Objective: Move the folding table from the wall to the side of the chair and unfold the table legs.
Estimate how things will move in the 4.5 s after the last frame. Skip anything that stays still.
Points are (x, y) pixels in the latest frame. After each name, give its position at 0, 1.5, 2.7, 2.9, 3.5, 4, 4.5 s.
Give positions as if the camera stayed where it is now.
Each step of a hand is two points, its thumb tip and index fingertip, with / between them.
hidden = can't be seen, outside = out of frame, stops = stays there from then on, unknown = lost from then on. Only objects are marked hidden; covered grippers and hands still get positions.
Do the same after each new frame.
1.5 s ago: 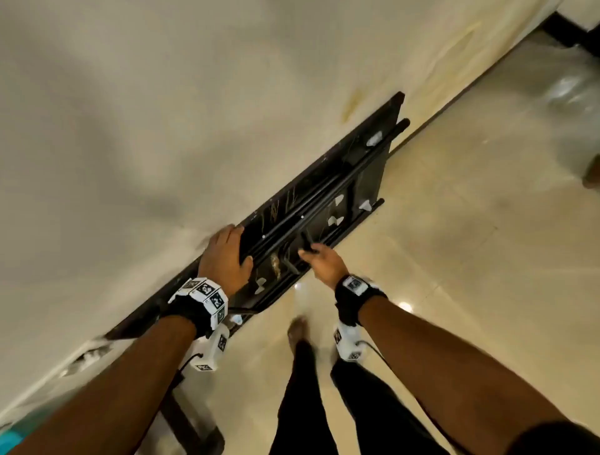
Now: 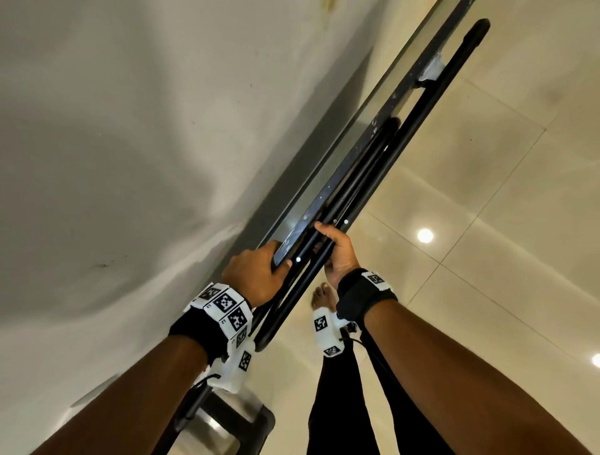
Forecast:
black folding table: (295, 251) (507, 374) outside outside outside outside outside
left hand: (292, 260)/(281, 262) (489, 388)/(469, 373) outside outside outside outside outside
right hand: (311, 230)/(308, 226) (502, 360)/(505, 367) outside outside outside outside outside

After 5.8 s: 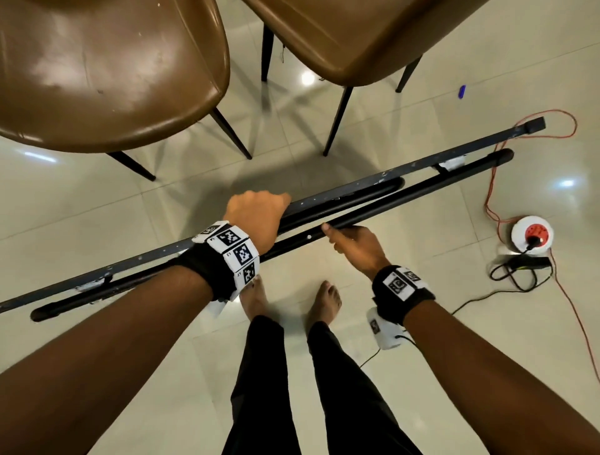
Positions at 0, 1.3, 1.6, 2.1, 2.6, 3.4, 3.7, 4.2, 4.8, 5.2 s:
black folding table: (286, 220) (239, 195) (242, 201) (271, 207) (304, 224) (290, 218) (286, 218) (274, 229) (272, 224) (261, 231)
left hand: (264, 221)/(278, 206) (237, 240)/(235, 221) (253, 292)/(261, 266) (340, 314)/(365, 288) (402, 288)/(427, 276) (285, 236)/(272, 223) (288, 262)/(270, 252) (287, 290)/(273, 280) (249, 340)/(235, 327) (196, 390)/(180, 378)
right hand: (323, 225)/(330, 244) (300, 153)/(316, 137) (298, 155)/(317, 136) (306, 167)/(325, 153) (320, 199)/(326, 184) (315, 189)/(324, 175) (313, 183)/(325, 170) (316, 192)/(328, 176) (314, 182)/(326, 163) (311, 184)/(327, 162)

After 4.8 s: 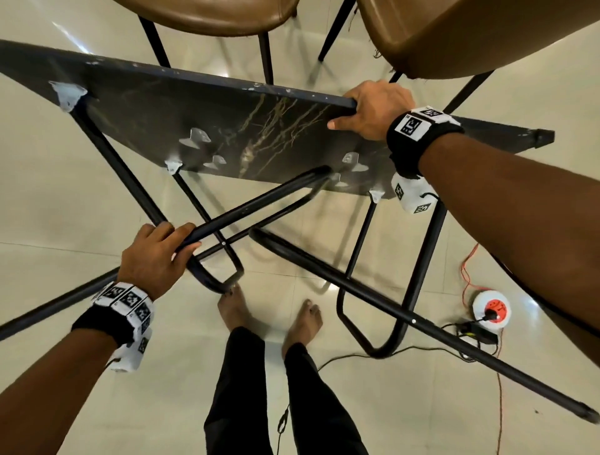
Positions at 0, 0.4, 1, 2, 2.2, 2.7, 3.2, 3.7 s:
black folding table: (272, 139) (259, 140) (247, 135) (236, 131) (235, 131) (238, 138) (243, 135) (247, 122)
left hand: (195, 242)/(187, 228) (117, 264)/(107, 251) (37, 274)/(32, 251) (36, 278)/(38, 257) (71, 261)/(65, 245) (121, 212)/(115, 204) (115, 185)/(108, 186) (127, 162)/(119, 163)

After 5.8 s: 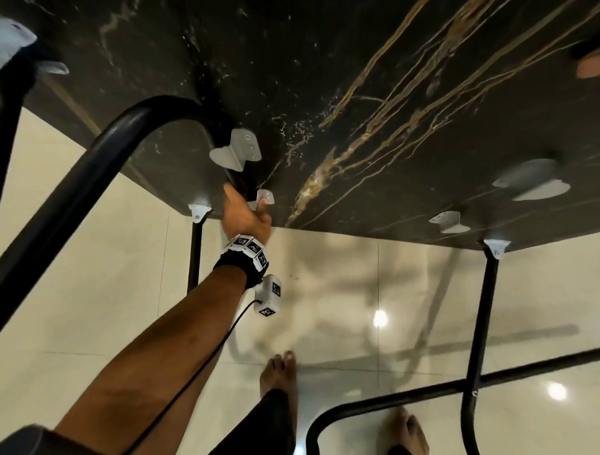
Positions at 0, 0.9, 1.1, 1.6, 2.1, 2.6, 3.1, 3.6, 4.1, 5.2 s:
black folding table: hidden hidden hidden (453, 97) (501, 107) (541, 101) (534, 99) (543, 97) (531, 115) (579, 132)

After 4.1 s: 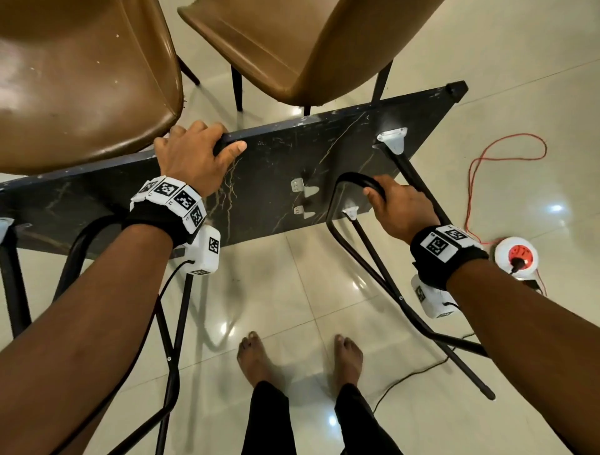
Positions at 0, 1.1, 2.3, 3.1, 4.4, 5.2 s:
black folding table: (239, 192) (245, 201) (271, 205) (258, 200) (240, 197) (234, 199)
left hand: (240, 141)/(219, 148) (240, 157)/(218, 162) (246, 150)/(212, 157) (240, 142)/(212, 150) (238, 147)/(217, 159) (235, 149)/(210, 155)
right hand: (369, 189)/(375, 184) (366, 213)/(378, 175) (570, 365)/(581, 372) (586, 361)/(596, 366) unknown

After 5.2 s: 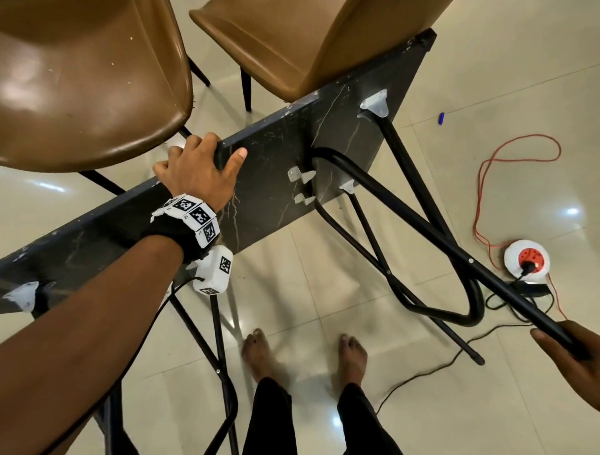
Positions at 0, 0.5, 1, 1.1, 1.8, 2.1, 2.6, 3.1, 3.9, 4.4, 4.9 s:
black folding table: (239, 197) (235, 197) (234, 196) (233, 195) (221, 212) (215, 206) (225, 192) (216, 186) (217, 190) (212, 184) (222, 192)
left hand: (241, 148)/(217, 154) (236, 149)/(217, 151) (235, 147)/(215, 155) (235, 146)/(216, 151) (236, 149)/(223, 146) (235, 149)/(222, 143) (235, 147)/(211, 141) (234, 140)/(213, 128) (236, 140)/(212, 129) (236, 134)/(211, 120) (237, 136)/(211, 142)

